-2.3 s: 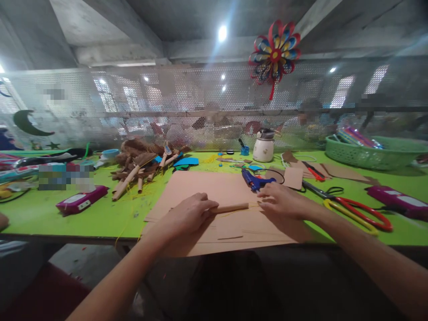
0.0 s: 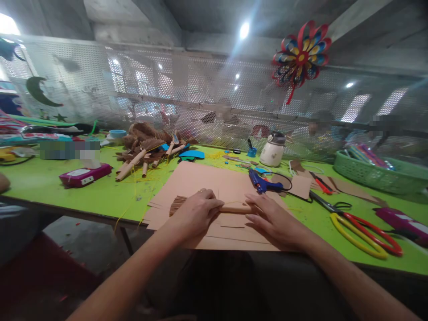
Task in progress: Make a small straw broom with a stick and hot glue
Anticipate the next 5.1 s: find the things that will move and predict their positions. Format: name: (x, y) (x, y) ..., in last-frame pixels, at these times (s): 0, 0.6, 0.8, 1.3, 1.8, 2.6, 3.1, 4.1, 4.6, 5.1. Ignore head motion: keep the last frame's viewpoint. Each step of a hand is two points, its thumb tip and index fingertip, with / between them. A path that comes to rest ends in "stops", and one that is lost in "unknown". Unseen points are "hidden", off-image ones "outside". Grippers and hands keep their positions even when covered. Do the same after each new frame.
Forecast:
small brown paper wrapping strip: (233, 220) (233, 220) (233, 220) (233, 220) (227, 220) (228, 208) (233, 209) (228, 210) (232, 210) (233, 208)
left hand: (222, 208)/(226, 209) (223, 208)/(225, 210) (222, 208)/(226, 210) (222, 209)/(225, 210) (222, 210)/(223, 213) (220, 206)/(224, 199) (225, 210)/(230, 208) (209, 215)/(222, 205) (230, 210)/(226, 213) (227, 204)/(225, 211)
right hand: (250, 217)/(244, 198) (267, 215)/(259, 205) (269, 215)/(261, 207) (243, 230)/(245, 235) (239, 227)/(243, 235) (236, 201)/(235, 207) (239, 201)/(231, 199) (235, 211)/(234, 213) (233, 211)/(236, 211) (234, 208)/(238, 212)

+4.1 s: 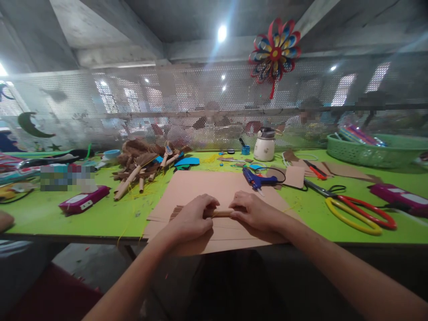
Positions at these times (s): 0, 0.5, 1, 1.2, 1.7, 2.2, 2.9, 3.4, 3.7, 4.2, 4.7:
small brown paper broom with yellow string: (214, 213) (215, 212) (216, 210) (216, 210) (219, 208) (220, 205) (221, 202) (222, 197) (224, 193) (220, 193) (229, 164)
small brown paper wrapping strip: (223, 213) (227, 212) (228, 211) (227, 210) (229, 209) (227, 206) (228, 203) (231, 199) (237, 195) (230, 196) (236, 172)
left hand: (206, 220)/(218, 209) (226, 213)/(223, 216) (223, 207)/(222, 214) (223, 207)/(221, 213) (227, 210)/(224, 212) (226, 207)/(224, 213) (223, 202)/(219, 208) (227, 200)/(222, 200) (234, 198)/(229, 198) (229, 195)/(224, 197) (229, 178)/(233, 173)
right hand: (231, 213)/(231, 215) (229, 213)/(233, 213) (230, 210)/(235, 213) (230, 210)/(236, 215) (230, 210)/(235, 215) (235, 206)/(236, 212) (236, 200)/(236, 202) (235, 196)/(240, 206) (240, 188)/(247, 200) (234, 197)/(235, 203) (246, 178)/(245, 190)

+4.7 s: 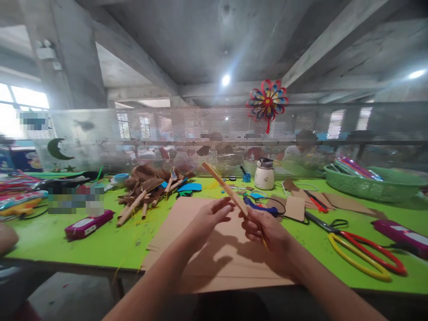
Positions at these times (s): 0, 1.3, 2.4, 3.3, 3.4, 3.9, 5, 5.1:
small brown paper wrapping strip: (237, 202) (231, 202) (226, 203) (228, 202) (228, 201) (228, 202) (235, 207) (235, 209)
left hand: (231, 208)/(235, 203) (234, 198)/(239, 201) (229, 195)/(234, 201) (231, 197)/(235, 204) (230, 196)/(235, 204) (231, 199)/(232, 198) (238, 204)/(240, 200) (238, 204)/(240, 201)
right hand: (247, 208)/(246, 220) (240, 220)/(243, 232) (233, 214)/(233, 222) (230, 223)/(232, 226) (231, 223)/(233, 226) (234, 218)/(235, 225) (243, 210)/(241, 216) (242, 211)/(241, 216)

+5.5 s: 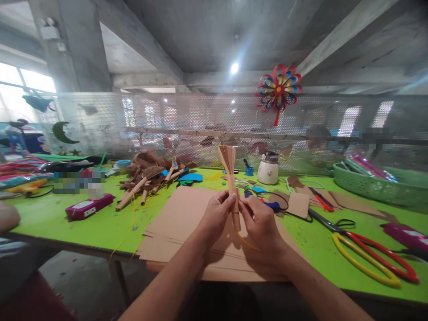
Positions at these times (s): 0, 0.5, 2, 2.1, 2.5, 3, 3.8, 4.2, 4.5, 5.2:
small brown paper broom with yellow string: (232, 189) (229, 186) (219, 175) (219, 175) (221, 183) (226, 188) (225, 184) stops
small brown paper wrapping strip: (235, 202) (231, 198) (221, 183) (221, 184) (222, 190) (227, 195) (226, 192) stops
blue hot glue gun: (270, 205) (270, 205) (250, 202) (252, 202) (263, 186) (262, 188) (268, 193) (268, 192) stops
left hand: (238, 195)/(241, 194) (237, 197)/(235, 194) (224, 181)/(224, 182) (223, 181)/(224, 180) (224, 186)/(226, 187) (228, 189)/(232, 190) (228, 186)/(234, 187) stops
right hand: (241, 204)/(239, 209) (231, 208)/(233, 208) (261, 208)/(257, 206) (260, 206)/(256, 205) (262, 191)/(259, 193) (261, 193)/(261, 206) (264, 199)/(269, 214) (264, 196)/(269, 211) (264, 196)/(269, 211) (262, 194)/(264, 208)

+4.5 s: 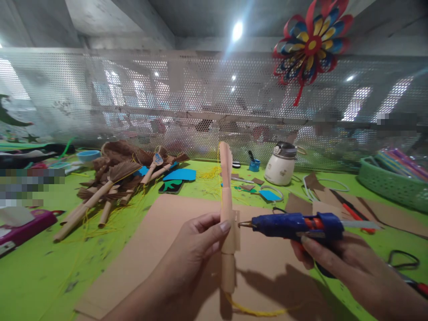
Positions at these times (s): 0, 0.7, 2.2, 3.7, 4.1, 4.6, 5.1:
right hand: (302, 242)/(307, 267) (299, 239)/(296, 259) (297, 235)/(294, 255) (298, 233)/(289, 250) (297, 235)/(289, 252) (296, 230)/(288, 250) (298, 235)/(290, 254)

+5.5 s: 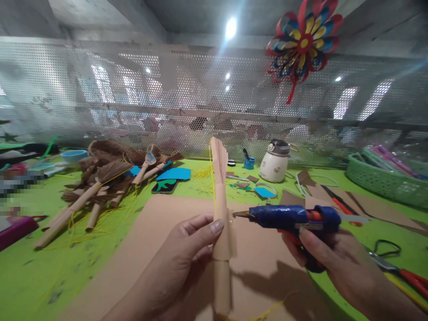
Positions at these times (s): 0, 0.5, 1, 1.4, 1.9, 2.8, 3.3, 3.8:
blue hot glue gun: (296, 219) (297, 228) (297, 229) (297, 230) (300, 236) (303, 244) (309, 246) (313, 247)
right hand: (296, 232)/(293, 255) (298, 242)/(300, 267) (297, 245)/(296, 265) (297, 246)/(291, 263) (294, 250)/(292, 261) (297, 265)/(289, 253) (301, 264)/(292, 246) (306, 261)/(301, 259)

